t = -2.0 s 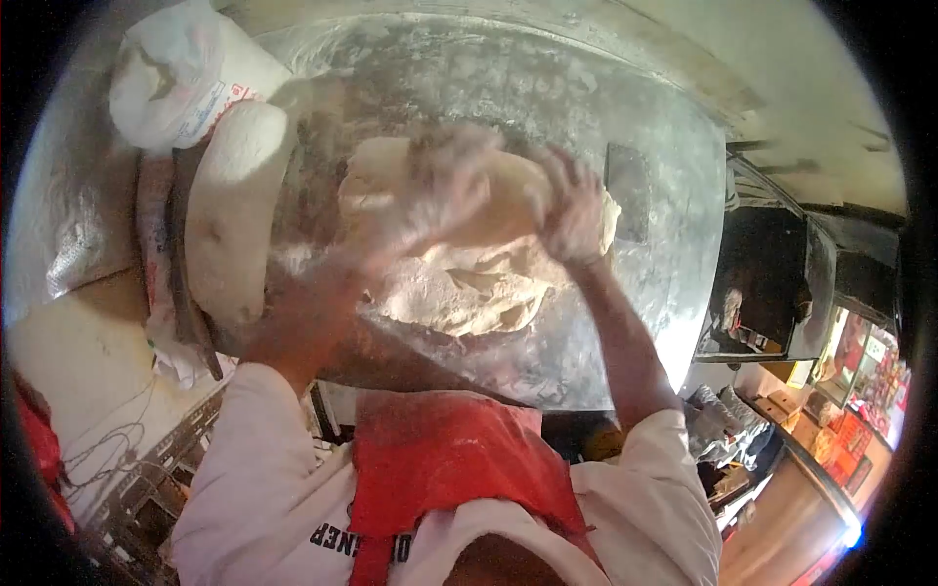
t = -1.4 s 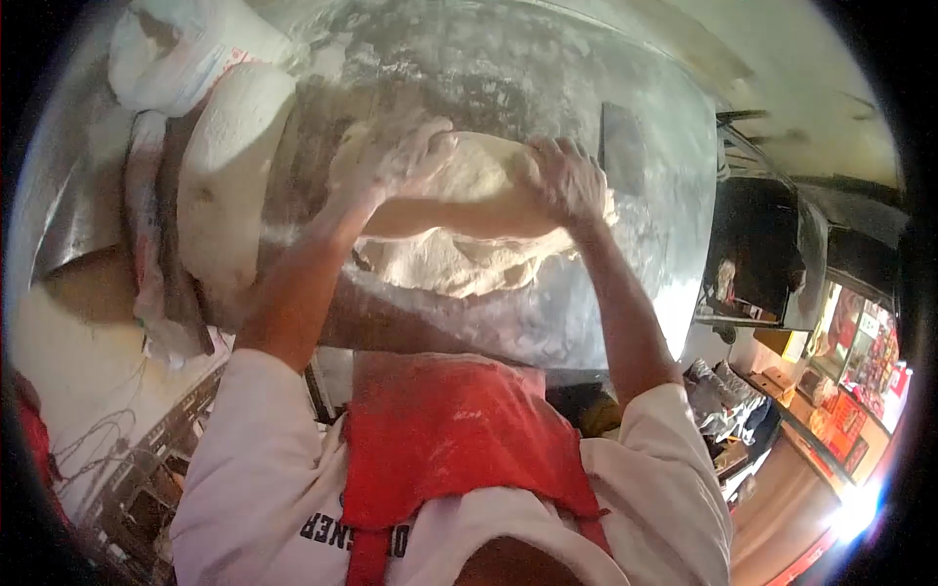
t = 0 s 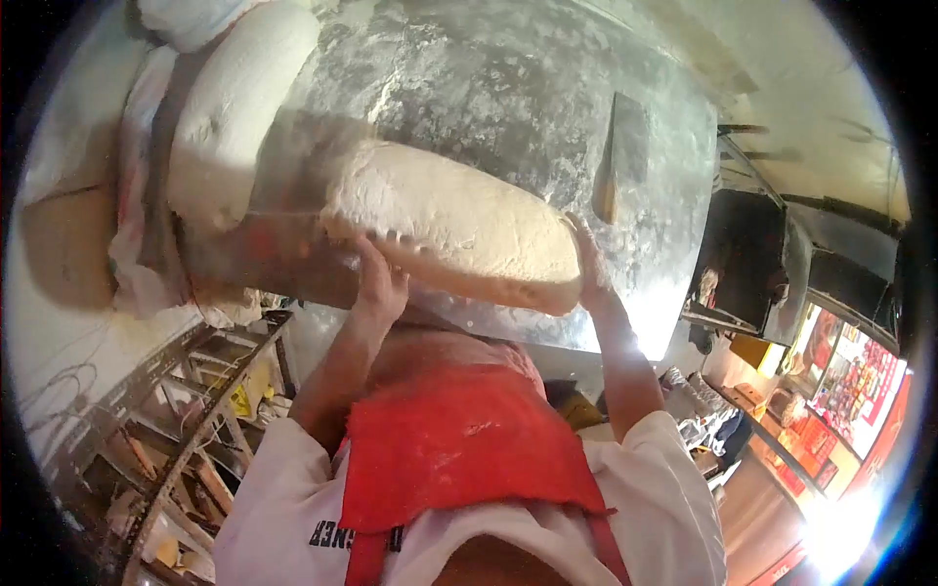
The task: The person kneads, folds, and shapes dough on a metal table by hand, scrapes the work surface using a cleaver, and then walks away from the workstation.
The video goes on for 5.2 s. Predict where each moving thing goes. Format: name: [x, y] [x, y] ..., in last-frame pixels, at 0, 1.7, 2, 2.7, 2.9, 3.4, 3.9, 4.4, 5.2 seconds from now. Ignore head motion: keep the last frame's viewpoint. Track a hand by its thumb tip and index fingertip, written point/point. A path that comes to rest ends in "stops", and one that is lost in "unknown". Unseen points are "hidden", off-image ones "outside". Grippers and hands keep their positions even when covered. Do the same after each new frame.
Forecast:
large kneaded dough mass: [454, 227] [520, 142] [525, 144] [517, 144] [519, 148] [529, 148] stops
cleaver with wooden handle: [624, 152] [650, 267] [647, 173] [601, 225] [586, 232] [556, 303] [446, 333] [330, 204] [370, 129]
left hand: [356, 227]/[385, 214] [526, 229]/[528, 165] [556, 171]/[553, 118] [544, 163]/[540, 111] [507, 163]/[508, 108] [229, 132]/[213, 96] stops
right hand: [584, 232]/[569, 216] [648, 292]/[640, 297] [635, 186]/[621, 188] [591, 270]/[600, 262] [585, 276]/[588, 274] [526, 325]/[531, 327] [424, 361]/[428, 354] [369, 260]/[367, 231] [372, 164]/[391, 145]

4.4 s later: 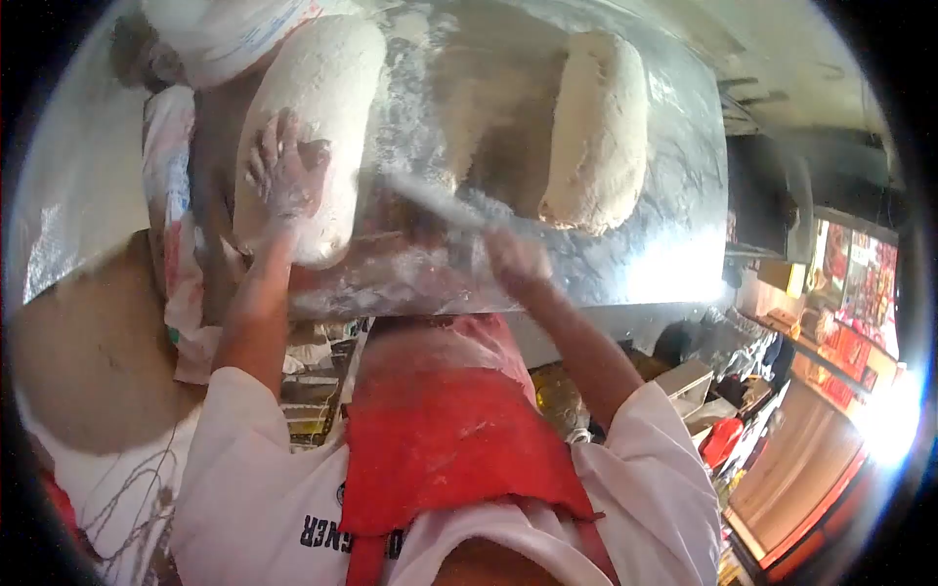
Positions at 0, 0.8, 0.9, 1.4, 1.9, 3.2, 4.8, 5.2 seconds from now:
cleaver with wooden handle: [443, 205] [460, 127] [446, 129] [465, 83] [526, 73] [589, 295] [602, 286] [600, 296]
left hand: [323, 148]/[290, 112] [324, 148]/[291, 112] [324, 146]/[291, 112] [314, 145]/[295, 112] [322, 144]/[293, 112] [314, 202]/[311, 195] [318, 103]/[330, 91] [326, 102]/[320, 92]
right hand: [499, 249]/[494, 223] [487, 161]/[497, 142] [484, 172]/[496, 151] [495, 134]/[501, 115] [519, 121]/[528, 112] [586, 323]/[578, 321] [600, 326]/[601, 314] [595, 327]/[595, 322]

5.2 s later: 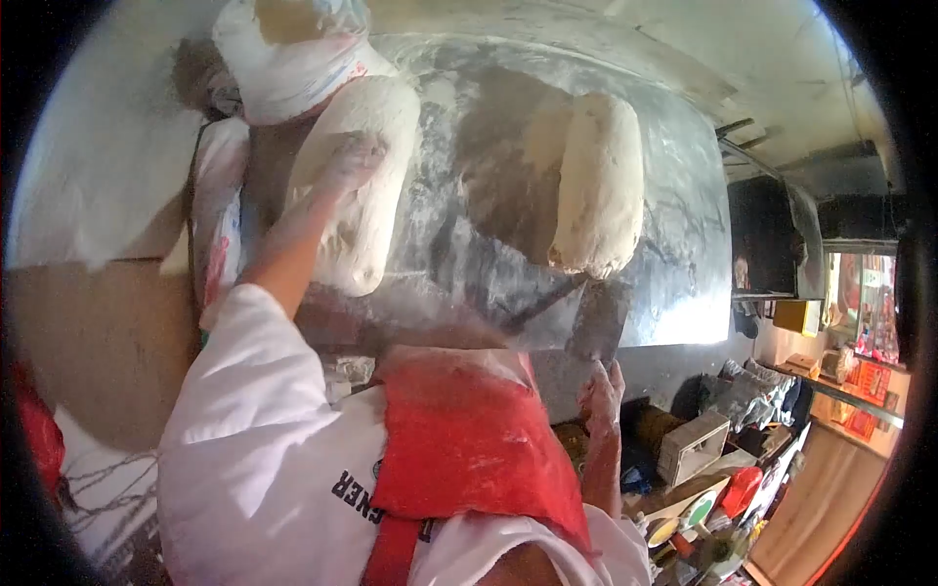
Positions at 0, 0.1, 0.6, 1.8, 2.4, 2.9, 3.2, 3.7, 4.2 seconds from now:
large kneaded dough mass: [598, 185] [598, 185] [598, 185] [598, 185] [598, 185] [598, 185] [611, 187] [601, 226] [636, 201]
cleaver with wooden handle: [599, 328] [600, 328] [600, 327] [603, 336] [667, 259] [681, 221] stops
long wooden rolling pin: [270, 270] [270, 270] [270, 270] [269, 277] [348, 252] [405, 173] stops
left hand: [364, 152]/[359, 142] [358, 186]/[355, 166] [347, 291]/[343, 257] [288, 320]/[271, 306] [395, 345]/[369, 326] [525, 207]/[495, 180] [599, 198]/[565, 184] [580, 251]/[547, 229] unknown
right hand: [597, 361]/[597, 357] [598, 362]/[598, 358] [596, 360]/[597, 362] [601, 365]/[599, 373] [679, 300]/[683, 290] [636, 249]/[637, 238] [633, 226]/[639, 215] [629, 272]/[626, 258] [614, 192]/[618, 160]

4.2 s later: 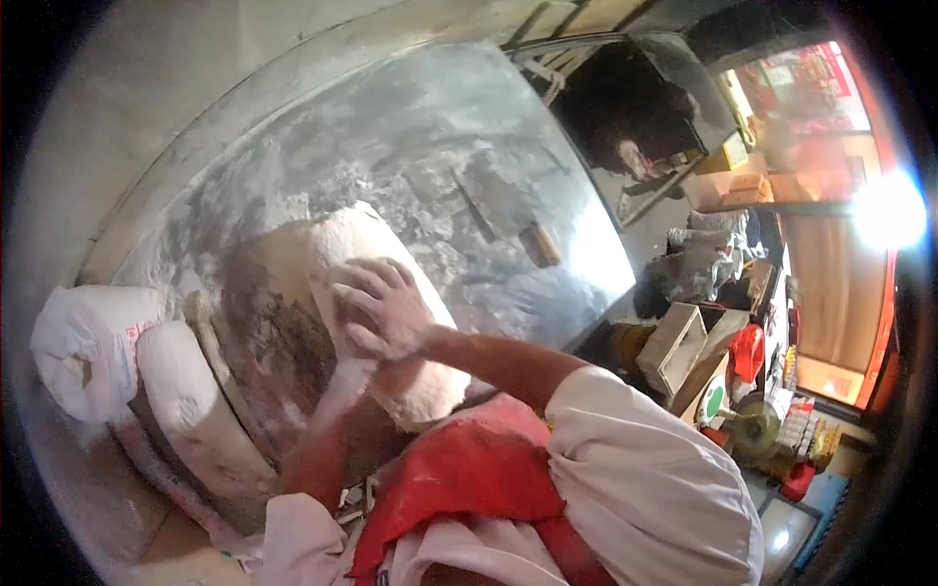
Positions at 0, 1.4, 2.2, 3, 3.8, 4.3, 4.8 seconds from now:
large kneaded dough mass: [387, 314] [376, 316] [356, 283] [374, 306] [380, 312] [372, 312] [366, 307]
right hand: [353, 332]/[335, 285] [398, 380]/[375, 364] [310, 265]/[289, 233] [352, 318]/[335, 286] [392, 378]/[370, 356] [390, 387]/[362, 366] [342, 303]/[320, 279]

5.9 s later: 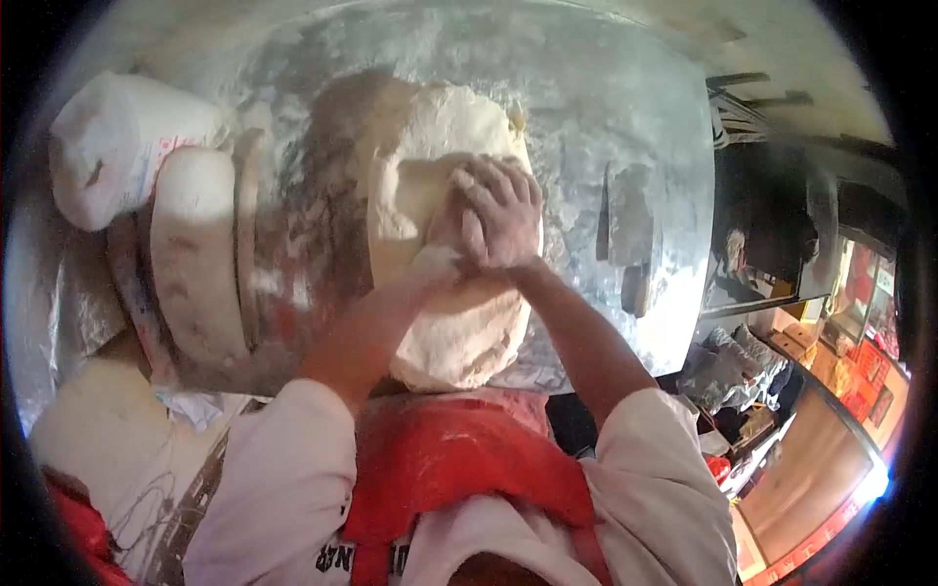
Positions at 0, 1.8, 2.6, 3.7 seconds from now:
large kneaded dough mass: [453, 237] [440, 247] [445, 264] [450, 223]
left hand: [492, 240]/[494, 199] [429, 285]/[418, 258] [471, 262]/[465, 233] [447, 145]/[449, 131]
right hand: [465, 217]/[460, 174] [386, 319]/[366, 294] [411, 262]/[408, 238] [446, 100]/[456, 95]

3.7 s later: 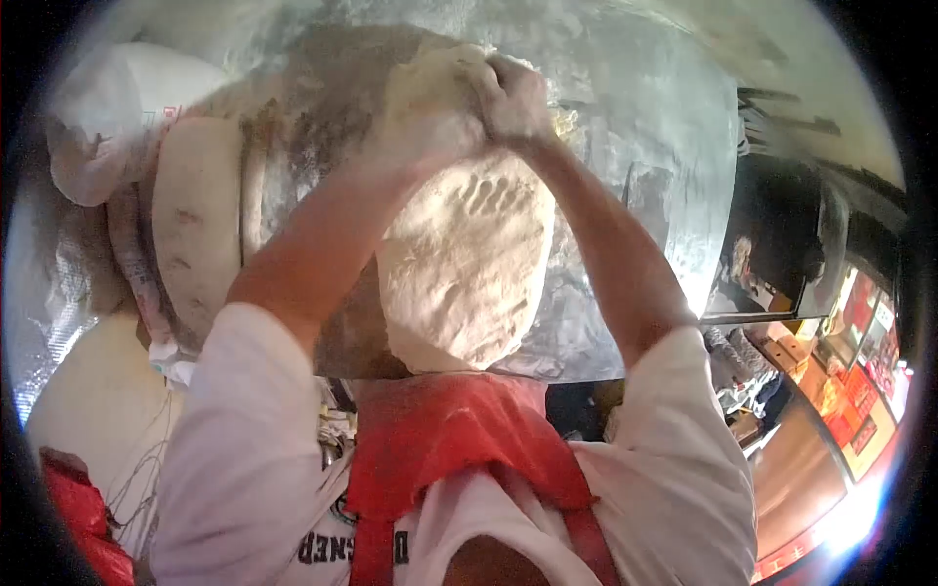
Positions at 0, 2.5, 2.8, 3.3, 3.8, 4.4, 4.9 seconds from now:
large kneaded dough mass: [466, 212] [457, 214] [465, 194] [462, 214] [461, 233] [451, 236] [451, 234]
left hand: [469, 130]/[472, 115] [438, 166]/[441, 160] [527, 197]/[523, 187] [522, 277]/[517, 267] [488, 317]/[483, 304] [457, 332]/[448, 307] [430, 277]/[413, 250]
right hand: [474, 86]/[484, 81] [397, 143]/[406, 135] [512, 162]/[516, 155] [514, 266]/[519, 256] [477, 336]/[480, 320] [420, 335]/[421, 324] [367, 285]/[370, 276]

